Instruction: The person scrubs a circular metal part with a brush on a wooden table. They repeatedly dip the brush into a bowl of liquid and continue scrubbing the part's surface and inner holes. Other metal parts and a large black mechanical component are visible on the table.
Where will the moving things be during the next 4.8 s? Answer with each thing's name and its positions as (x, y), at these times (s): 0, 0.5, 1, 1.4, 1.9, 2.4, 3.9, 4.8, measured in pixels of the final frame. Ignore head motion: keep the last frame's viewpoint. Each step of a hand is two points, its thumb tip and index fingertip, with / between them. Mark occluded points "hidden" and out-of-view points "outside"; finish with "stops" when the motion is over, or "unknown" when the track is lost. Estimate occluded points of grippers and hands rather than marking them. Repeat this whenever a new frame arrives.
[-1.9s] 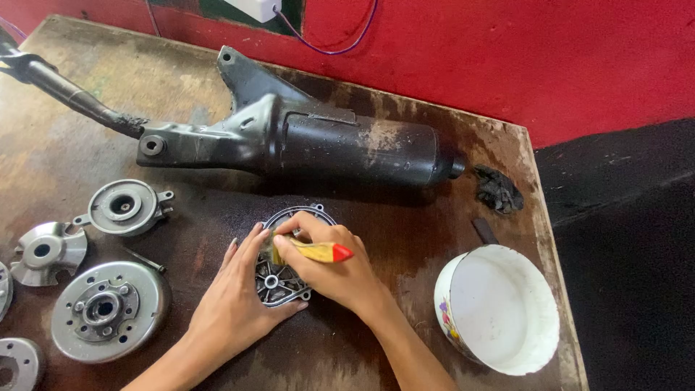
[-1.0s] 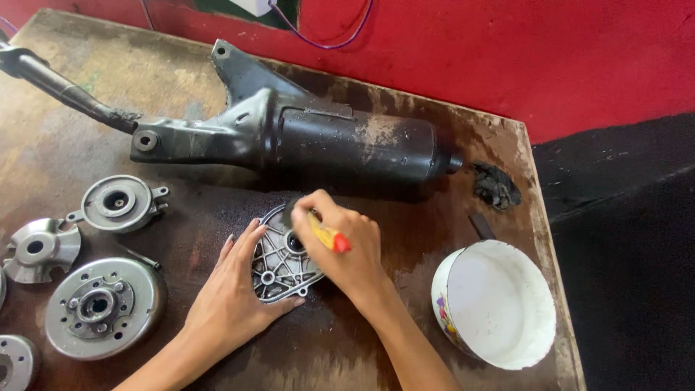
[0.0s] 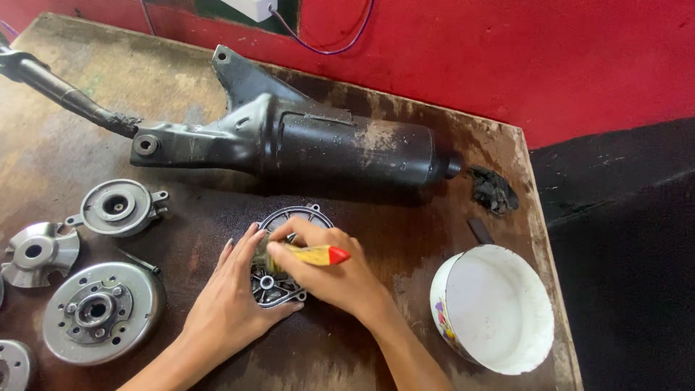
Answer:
yellow brush with red tip: (304, 255) (305, 256) (323, 264) (356, 267) (353, 272) (352, 273) (347, 281) (351, 271)
right hand: (275, 249)/(278, 238) (278, 245)/(279, 236) (300, 249)/(301, 246) (340, 243)/(338, 244) (334, 249)/(336, 248) (332, 254)/(330, 255) (325, 256)/(324, 250) (327, 260)/(335, 260)

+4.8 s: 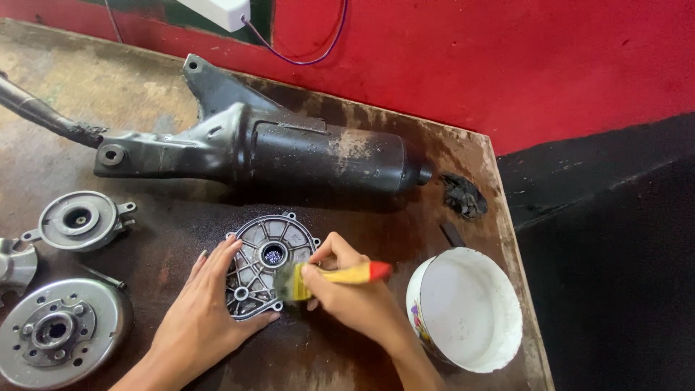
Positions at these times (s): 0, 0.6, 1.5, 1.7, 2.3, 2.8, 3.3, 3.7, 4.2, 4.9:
yellow brush with red tip: (329, 278) (332, 270) (316, 289) (319, 286) (317, 288) (317, 286) (311, 288) (299, 259) (296, 248) (288, 253)
right hand: (305, 268)/(313, 267) (314, 249)/(321, 250) (294, 266)/(303, 263) (297, 263)/(304, 264) (295, 269)/(301, 269) (295, 268)/(306, 269) (287, 275)/(295, 278) (276, 242)/(287, 242) (276, 228)/(287, 232) (269, 237)/(279, 243)

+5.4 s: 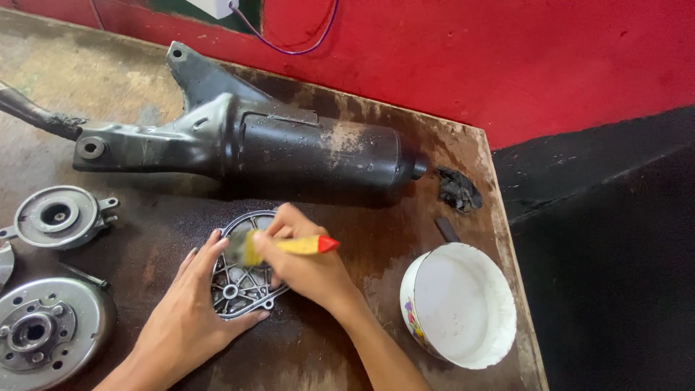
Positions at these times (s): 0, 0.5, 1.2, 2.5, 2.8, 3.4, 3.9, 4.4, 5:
yellow brush with red tip: (281, 247) (283, 255) (278, 257) (276, 260) (272, 265) (267, 267) (267, 270) (280, 257) (277, 255)
right hand: (256, 237)/(268, 242) (254, 252)/(269, 257) (255, 239)/(270, 238) (252, 241)/(262, 248) (245, 252)/(258, 254) (237, 257)/(254, 262) (238, 260)/(254, 262) (253, 242)/(265, 246) (246, 245)/(262, 253)

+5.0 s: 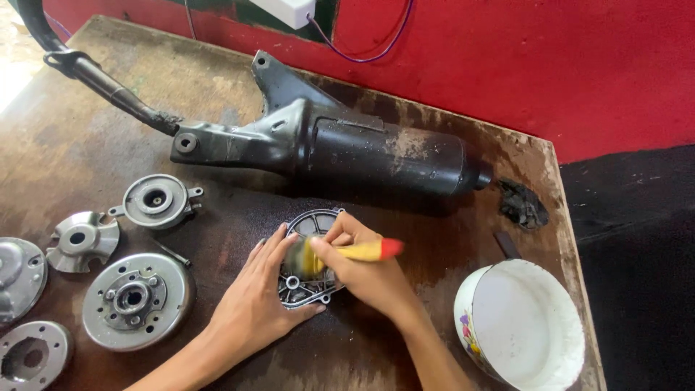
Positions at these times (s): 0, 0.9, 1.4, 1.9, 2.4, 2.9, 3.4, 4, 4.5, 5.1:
yellow brush with red tip: (342, 253) (342, 252) (343, 254) (336, 257) (333, 262) (340, 261) (346, 275) (362, 260) (365, 266) (363, 257)
right hand: (315, 241)/(327, 251) (324, 235)/(331, 237) (319, 237)/(327, 243) (314, 241)/(326, 246) (310, 252)/(322, 254) (316, 256)/(328, 260) (321, 276)/(331, 270) (340, 252)/(347, 258) (345, 265)/(351, 268) (347, 247)/(353, 254)

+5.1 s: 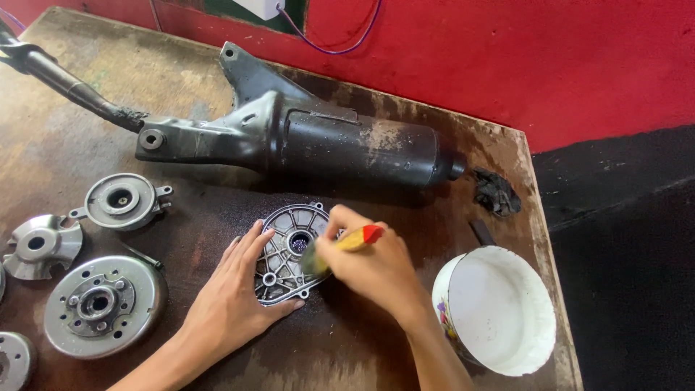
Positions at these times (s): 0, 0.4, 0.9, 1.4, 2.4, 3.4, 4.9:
yellow brush with red tip: (342, 247) (344, 249) (355, 237) (340, 252) (330, 266) (329, 252) (323, 246)
right hand: (325, 237)/(332, 244) (326, 240)/(335, 244) (344, 227)/(350, 230) (325, 241)/(332, 240) (308, 258)/(314, 259) (305, 240)/(315, 239) (302, 229)/(311, 227)

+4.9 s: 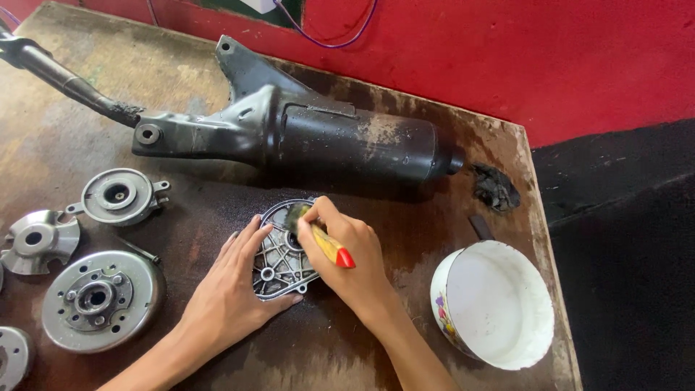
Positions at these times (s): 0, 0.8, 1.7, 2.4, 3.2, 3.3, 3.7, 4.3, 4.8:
yellow brush with red tip: (321, 239) (343, 260) (365, 262) (342, 275) (333, 248) (329, 252) (333, 247) stops
ribbed round metal cover: (288, 249) (303, 238) (304, 236) (303, 235) stops
left hand: (295, 300)/(268, 220) (306, 289)/(286, 209) (306, 289)/(287, 208) (304, 286)/(284, 208) (305, 287)/(279, 207) (304, 288)/(282, 207) stops
right hand: (300, 222)/(310, 220) (325, 238)/(323, 232) (350, 238)/(342, 240) (325, 249)/(319, 250) (311, 225)/(311, 214) (304, 231)/(306, 216) (310, 224)/(311, 208) (316, 225)/(314, 206) (322, 220)/(321, 204)

